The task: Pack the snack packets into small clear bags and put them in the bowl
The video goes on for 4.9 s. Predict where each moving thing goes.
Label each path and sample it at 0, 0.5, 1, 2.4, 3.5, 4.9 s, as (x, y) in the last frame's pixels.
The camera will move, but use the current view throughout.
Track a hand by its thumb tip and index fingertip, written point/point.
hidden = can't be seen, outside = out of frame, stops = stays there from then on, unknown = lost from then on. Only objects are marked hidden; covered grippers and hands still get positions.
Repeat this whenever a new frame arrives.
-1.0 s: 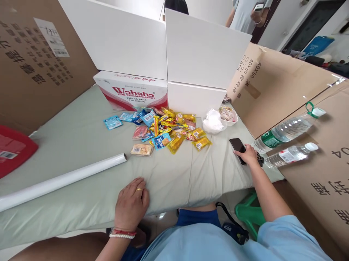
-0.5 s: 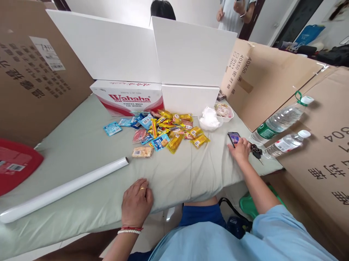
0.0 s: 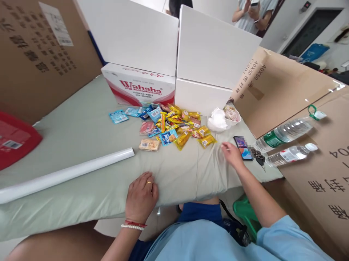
small clear plastic bag: hidden (219, 117) (188, 166) (186, 183) (182, 188) (185, 185)
left hand: (152, 182)/(155, 179) (151, 182)/(155, 179) (167, 176)/(167, 172) (179, 182)/(177, 185) (141, 189)/(134, 196) (144, 169)/(143, 175)
right hand: (222, 145)/(220, 144) (222, 117)/(222, 118) (193, 168)/(194, 167) (189, 173)/(188, 173) (208, 163)/(207, 162) (226, 159)/(216, 163)

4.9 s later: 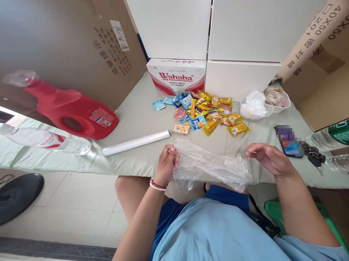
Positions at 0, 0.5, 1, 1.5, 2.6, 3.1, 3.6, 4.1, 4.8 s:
small clear plastic bag: (210, 165) (203, 157) (199, 157) (212, 159) (195, 164) stops
pink snack packet: (179, 115) (179, 115) (179, 115) (179, 115) (174, 113) (188, 131) (197, 150) stops
pink snack packet: (195, 95) (195, 95) (195, 95) (195, 95) (195, 95) (195, 95) (196, 97) (196, 100) (200, 146)
left hand: (176, 147)/(175, 151) (187, 158)/(178, 145) (170, 158)/(167, 158) (198, 155)/(198, 146) (188, 156)/(183, 143) (185, 155)/(183, 144) stops
right hand: (258, 148)/(245, 152) (206, 145)/(209, 148) (215, 143)/(218, 146) (210, 135)/(206, 131) (170, 116)/(180, 112) (190, 137)/(184, 126) (193, 100)/(197, 96) (199, 103)/(198, 101) (197, 153)/(194, 144)

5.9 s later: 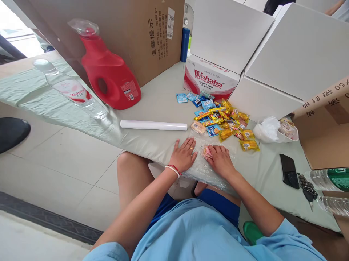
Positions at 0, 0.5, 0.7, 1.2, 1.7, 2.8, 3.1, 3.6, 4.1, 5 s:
small clear plastic bag: (210, 165) (210, 165) (210, 165) (210, 165) (210, 165) (215, 152) (214, 151) (215, 151) (215, 151) (216, 154)
pink snack packet: (207, 152) (217, 153) (221, 148) (207, 151) (208, 155) (211, 154) (211, 154) (209, 154) (212, 155) (205, 153)
pink snack packet: (208, 151) (218, 152) (221, 147) (208, 149) (209, 154) (212, 154) (212, 154) (210, 154) (213, 155) (206, 153)
right hand: (207, 157)/(207, 146) (219, 157)/(218, 147) (220, 153)/(220, 142) (205, 152)/(208, 142) (206, 160)/(205, 147) (231, 153)/(231, 157) (230, 149)/(225, 147) (213, 154)/(207, 151) (211, 139)/(210, 141) (207, 158)/(199, 158)

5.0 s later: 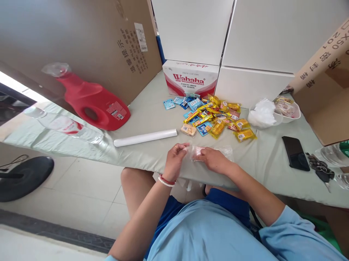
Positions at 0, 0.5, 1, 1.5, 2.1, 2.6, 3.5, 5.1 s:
small clear plastic bag: (204, 154) (212, 155) (213, 155) (213, 157) (209, 154) (200, 153) (210, 149) hidden
pink snack packet: (199, 154) (206, 154) (206, 154) (205, 155) (205, 154) (199, 154) (210, 149) hidden
pink snack packet: (200, 153) (206, 153) (206, 154) (205, 155) (206, 154) (199, 153) (211, 148) hidden
left hand: (187, 150)/(186, 151) (211, 163)/(211, 153) (209, 164)/(212, 153) (210, 167)/(214, 156) (210, 167)/(215, 158) (196, 153)/(193, 145) (217, 171)/(220, 156) (184, 160)/(187, 158)
right hand: (201, 159)/(194, 159) (224, 150)/(222, 148) (222, 152)/(224, 138) (235, 161)/(229, 163) (216, 151)/(217, 153) (206, 151)/(205, 152) (217, 150)/(215, 150) unknown

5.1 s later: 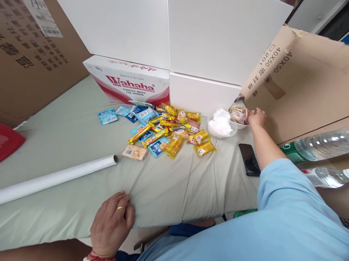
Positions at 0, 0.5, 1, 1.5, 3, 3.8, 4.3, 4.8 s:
small clear plastic bag: hidden (233, 110) (235, 110) (157, 213) (177, 200) (168, 193) (151, 207) (167, 201)
left hand: (127, 203)/(132, 199) (126, 203)/(131, 200) (126, 204)/(132, 199) (152, 215)/(156, 211) (169, 221)/(172, 217) (140, 218)/(143, 217) (127, 231)/(123, 232) (120, 230)/(119, 232)

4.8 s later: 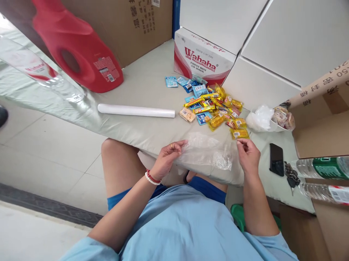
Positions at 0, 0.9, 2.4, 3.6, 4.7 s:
small clear plastic bag: (210, 152) (201, 159) (173, 172) (197, 153) (208, 156)
left hand: (182, 153)/(180, 154) (177, 146)/(178, 151) (156, 164)/(158, 155) (167, 132)/(170, 133) (190, 145)/(189, 133)
right hand: (236, 143)/(235, 142) (189, 141)/(187, 141) (225, 170)/(218, 167) (224, 138)/(225, 139) (208, 131)/(207, 129)

